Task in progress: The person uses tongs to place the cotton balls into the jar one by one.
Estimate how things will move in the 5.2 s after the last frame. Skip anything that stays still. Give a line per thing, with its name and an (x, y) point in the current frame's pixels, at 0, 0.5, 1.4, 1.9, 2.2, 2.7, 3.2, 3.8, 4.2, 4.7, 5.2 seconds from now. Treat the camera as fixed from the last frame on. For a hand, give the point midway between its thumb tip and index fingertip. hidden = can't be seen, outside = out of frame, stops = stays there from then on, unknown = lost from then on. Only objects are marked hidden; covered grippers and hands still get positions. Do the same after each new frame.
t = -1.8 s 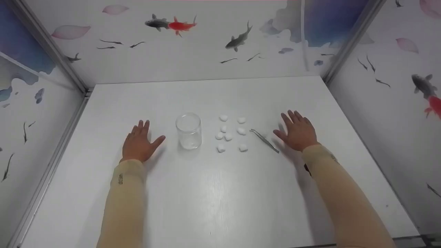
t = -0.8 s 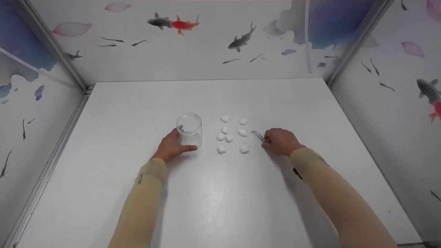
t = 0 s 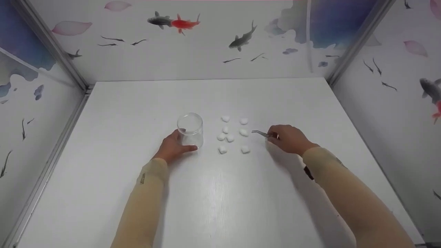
metal tweezers: (264, 134) (260, 144) (257, 146) (256, 137) (243, 123) (207, 116) (206, 122) (245, 124) (257, 130) (256, 132) (254, 134)
white cotton ball: (245, 149) (245, 149) (245, 149) (243, 141) (230, 127) (194, 118) (196, 130) (198, 143) stops
right hand: (271, 140) (268, 149) (264, 148) (264, 140) (251, 126) (218, 120) (216, 125) (253, 127) (264, 134) (263, 136) (262, 137)

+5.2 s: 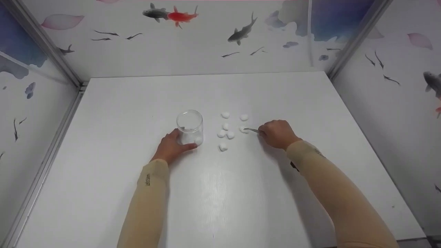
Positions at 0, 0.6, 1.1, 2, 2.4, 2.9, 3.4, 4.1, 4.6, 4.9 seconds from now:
metal tweezers: (255, 130) (257, 127) (251, 123) (209, 114) (206, 119) (228, 118) (247, 131) (242, 134) stops
white cotton ball: (244, 129) (245, 127) (239, 122) (195, 114) (192, 121) hidden hidden hidden hidden hidden
right hand: (262, 133) (264, 130) (259, 126) (221, 118) (217, 123) (239, 122) (255, 134) (250, 137) stops

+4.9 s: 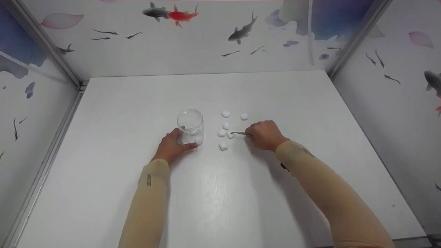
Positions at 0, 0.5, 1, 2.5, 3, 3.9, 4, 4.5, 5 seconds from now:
metal tweezers: (242, 133) (246, 131) (245, 133) (223, 107) (205, 116) (226, 120) (231, 126) (239, 140) (236, 143)
white cotton ball: (231, 134) (235, 133) (234, 134) (211, 108) (194, 118) hidden hidden hidden hidden
right hand: (250, 135) (254, 134) (253, 135) (232, 111) (217, 119) (236, 125) (241, 130) (248, 143) (246, 145)

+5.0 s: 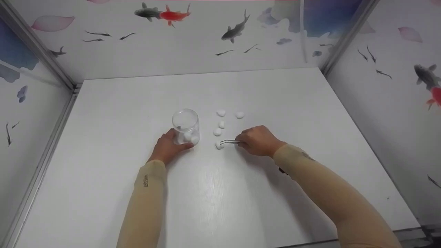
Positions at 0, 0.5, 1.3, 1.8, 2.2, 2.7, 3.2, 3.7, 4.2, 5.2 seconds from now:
metal tweezers: (232, 141) (231, 142) (230, 143) (231, 142) (234, 136) (232, 127) (221, 111) (208, 111) (202, 117) (237, 115)
white cotton ball: (220, 145) (220, 145) (220, 145) (219, 145) (223, 139) (221, 128) (209, 112) (196, 112) (191, 119) hidden
right hand: (241, 143) (241, 145) (240, 146) (240, 144) (244, 138) (241, 129) (231, 115) (219, 114) (213, 119) (247, 119)

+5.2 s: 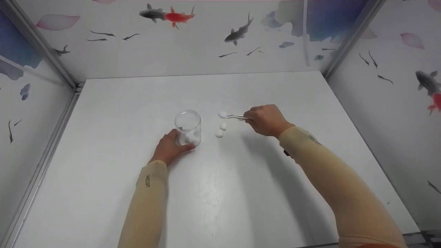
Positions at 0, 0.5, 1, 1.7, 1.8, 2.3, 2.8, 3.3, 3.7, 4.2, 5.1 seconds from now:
metal tweezers: (239, 117) (249, 123) (254, 122) (253, 117) (253, 117) (251, 118) (252, 118) (251, 119) (246, 120) (233, 117) (208, 116)
white cotton ball: (241, 117) (241, 117) (241, 117) (241, 117) (241, 117) (242, 118) (242, 116) (241, 117) (235, 117) (222, 114) (196, 114)
right hand: (249, 121) (257, 126) (261, 126) (261, 121) (260, 120) (260, 122) (260, 122) (259, 123) (254, 123) (242, 120) (219, 118)

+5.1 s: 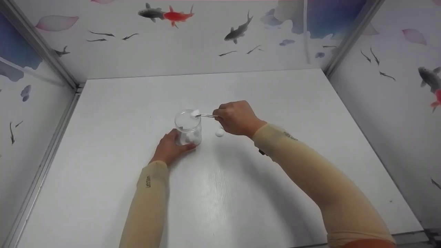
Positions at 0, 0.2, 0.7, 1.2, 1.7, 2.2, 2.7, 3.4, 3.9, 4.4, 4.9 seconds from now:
metal tweezers: (208, 115) (207, 117) (207, 118) (225, 115) (239, 122) (239, 126) (238, 126) (233, 128) (231, 130) (231, 130) (237, 124)
right hand: (219, 118) (218, 120) (219, 120) (235, 119) (248, 126) (248, 129) (247, 129) (242, 132) (239, 133) (239, 132) (246, 126)

